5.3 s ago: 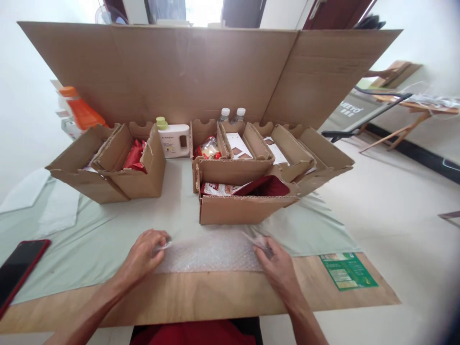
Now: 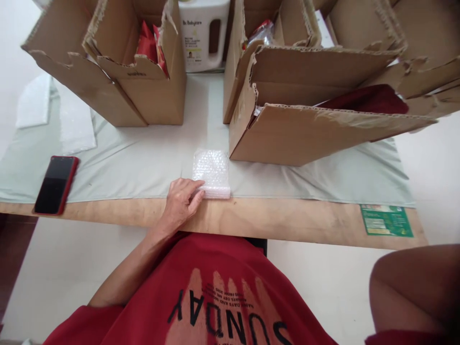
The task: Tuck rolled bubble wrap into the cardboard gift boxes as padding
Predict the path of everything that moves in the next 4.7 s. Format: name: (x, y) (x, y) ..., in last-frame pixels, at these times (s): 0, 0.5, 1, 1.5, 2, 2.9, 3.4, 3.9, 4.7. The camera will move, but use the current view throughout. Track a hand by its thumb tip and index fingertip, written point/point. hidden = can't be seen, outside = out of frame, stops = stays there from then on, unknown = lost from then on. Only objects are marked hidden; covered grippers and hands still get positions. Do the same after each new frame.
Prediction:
bubble wrap strip: (213, 178) (210, 178) (213, 178) (210, 179) (207, 176) outside (328, 103) (314, 107) (220, 157)
cardboard box with maroon pouch: (316, 113) (316, 113) (316, 113) (316, 113) (316, 113) (316, 113) (311, 117) (324, 103) (231, 136)
left hand: (200, 191)/(204, 185) (199, 190)/(202, 184) (202, 189)/(207, 184) (201, 193)/(205, 182) (195, 172)/(195, 165) (267, 156)/(291, 91) (256, 141)/(288, 131) (249, 146)/(257, 84) (190, 188)/(164, 147)

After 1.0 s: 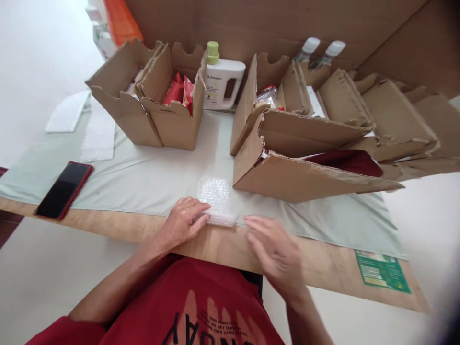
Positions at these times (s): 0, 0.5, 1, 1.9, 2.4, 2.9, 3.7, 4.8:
bubble wrap strip: (217, 205) (214, 205) (211, 203) outside (317, 163) (307, 164) (230, 191) (217, 168)
cardboard box with maroon pouch: (305, 165) (305, 165) (305, 165) (305, 165) (306, 166) (315, 159) (240, 177) (201, 156)
left hand: (205, 214)/(210, 210) (203, 218)/(208, 207) (200, 196)/(200, 189) (269, 197)/(290, 155) (260, 181)/(286, 178) (253, 184)/(265, 142) (201, 215)/(181, 173) (204, 235)/(179, 200)
right hand: (246, 234)/(237, 224) (224, 220)/(217, 213) (221, 211)/(217, 200) outside/(431, 214) (328, 175)/(312, 178) (389, 183)/(376, 172) (299, 214)/(294, 179) (243, 143)/(243, 126)

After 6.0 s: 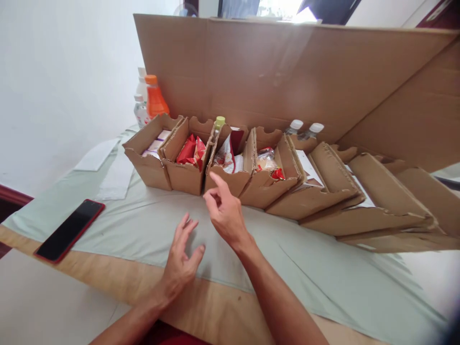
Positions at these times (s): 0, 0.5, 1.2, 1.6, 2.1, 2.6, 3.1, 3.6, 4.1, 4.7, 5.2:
cardboard box with red snack bags: (188, 156) (181, 183) (239, 264) (310, 229) (302, 224) stops
bubble wrap strip: (116, 177) (116, 177) (116, 177) (116, 177) (116, 178) (122, 181) (228, 268) (235, 270) (236, 270) (212, 280) (213, 247)
left hand: (199, 244)/(199, 222) (150, 253)/(147, 236) (192, 272)/(190, 262) (249, 244)/(245, 210) (140, 207)/(142, 199) (135, 204)/(139, 196) (229, 305)/(240, 285) (220, 275)/(229, 253) (188, 245)/(184, 236) (210, 227)/(215, 209) (196, 265)/(203, 241)
right hand: (208, 195)/(207, 175) (198, 212)/(185, 210) (274, 316)/(272, 303) (327, 266)/(328, 258) unknown

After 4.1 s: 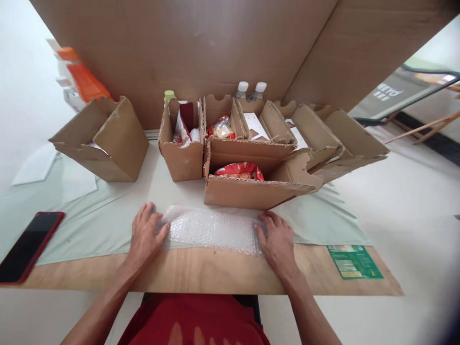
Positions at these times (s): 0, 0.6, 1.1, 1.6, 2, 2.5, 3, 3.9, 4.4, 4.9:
bubble wrap strip: (211, 230) (187, 244) (185, 217) (182, 221) (182, 223) (184, 230) (186, 236) (280, 230) (277, 197) (275, 177)
left hand: (163, 223)/(160, 216) (178, 200)/(180, 183) (174, 236)/(177, 215) (173, 264)/(178, 247) (170, 247)/(174, 236) (174, 244)/(177, 233) (171, 239)/(172, 228) (213, 215)/(213, 184) (220, 191)/(232, 185) (218, 196)/(206, 168)
right hand: (260, 223)/(259, 220) (198, 292)/(190, 279) (204, 252)/(202, 232) (195, 259)/(188, 258) (196, 258)/(188, 250) (193, 256)/(187, 246) (194, 254)/(189, 242) (296, 236)/(286, 222) unknown

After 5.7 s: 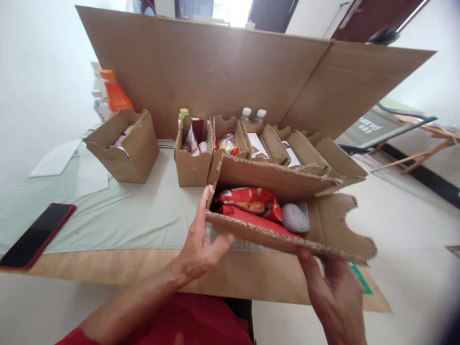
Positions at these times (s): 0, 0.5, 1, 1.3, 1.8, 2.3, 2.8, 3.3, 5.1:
cardboard box with red snack bags: (277, 211) (164, 205) (164, 193) (157, 171) (160, 146) stops
bubble wrap strip: (295, 218) (189, 222) (177, 216) (166, 196) hidden hidden hidden hidden hidden
cardboard box with white-purple packs: (124, 146) (124, 146) (124, 146) (124, 146) (124, 146) (124, 146) (126, 146) (115, 193) (249, 181)
bubble wrap strip: (92, 175) (92, 175) (92, 175) (92, 175) (92, 175) (92, 175) (92, 175) hidden (105, 176)
right hand: (292, 243)/(293, 240) (202, 259)/(203, 231) (193, 223)/(187, 220) (183, 206)/(177, 197) (190, 203)/(185, 196) (196, 184)/(195, 175) (204, 208)/(201, 206) (198, 224)/(194, 215) (262, 236)/(263, 226)

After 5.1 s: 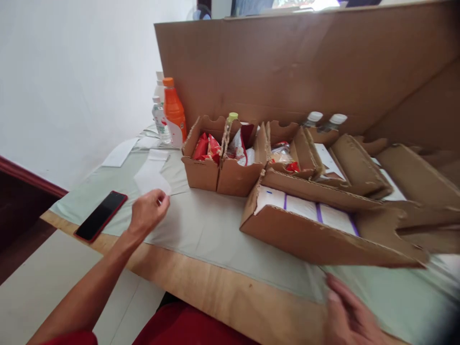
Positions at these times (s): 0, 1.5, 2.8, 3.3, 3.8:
bubble wrap strip: (153, 179) (291, 297) (282, 306) (395, 294) (317, 202)
left hand: (167, 198)/(166, 203) (250, 269)/(253, 236) (231, 271)/(234, 274) (265, 229)/(282, 232) (275, 172)/(261, 183)
right hand: (323, 290)/(324, 275) (306, 283)/(306, 260) (322, 309)/(320, 307) (457, 295)/(453, 251) (339, 191)/(347, 199)

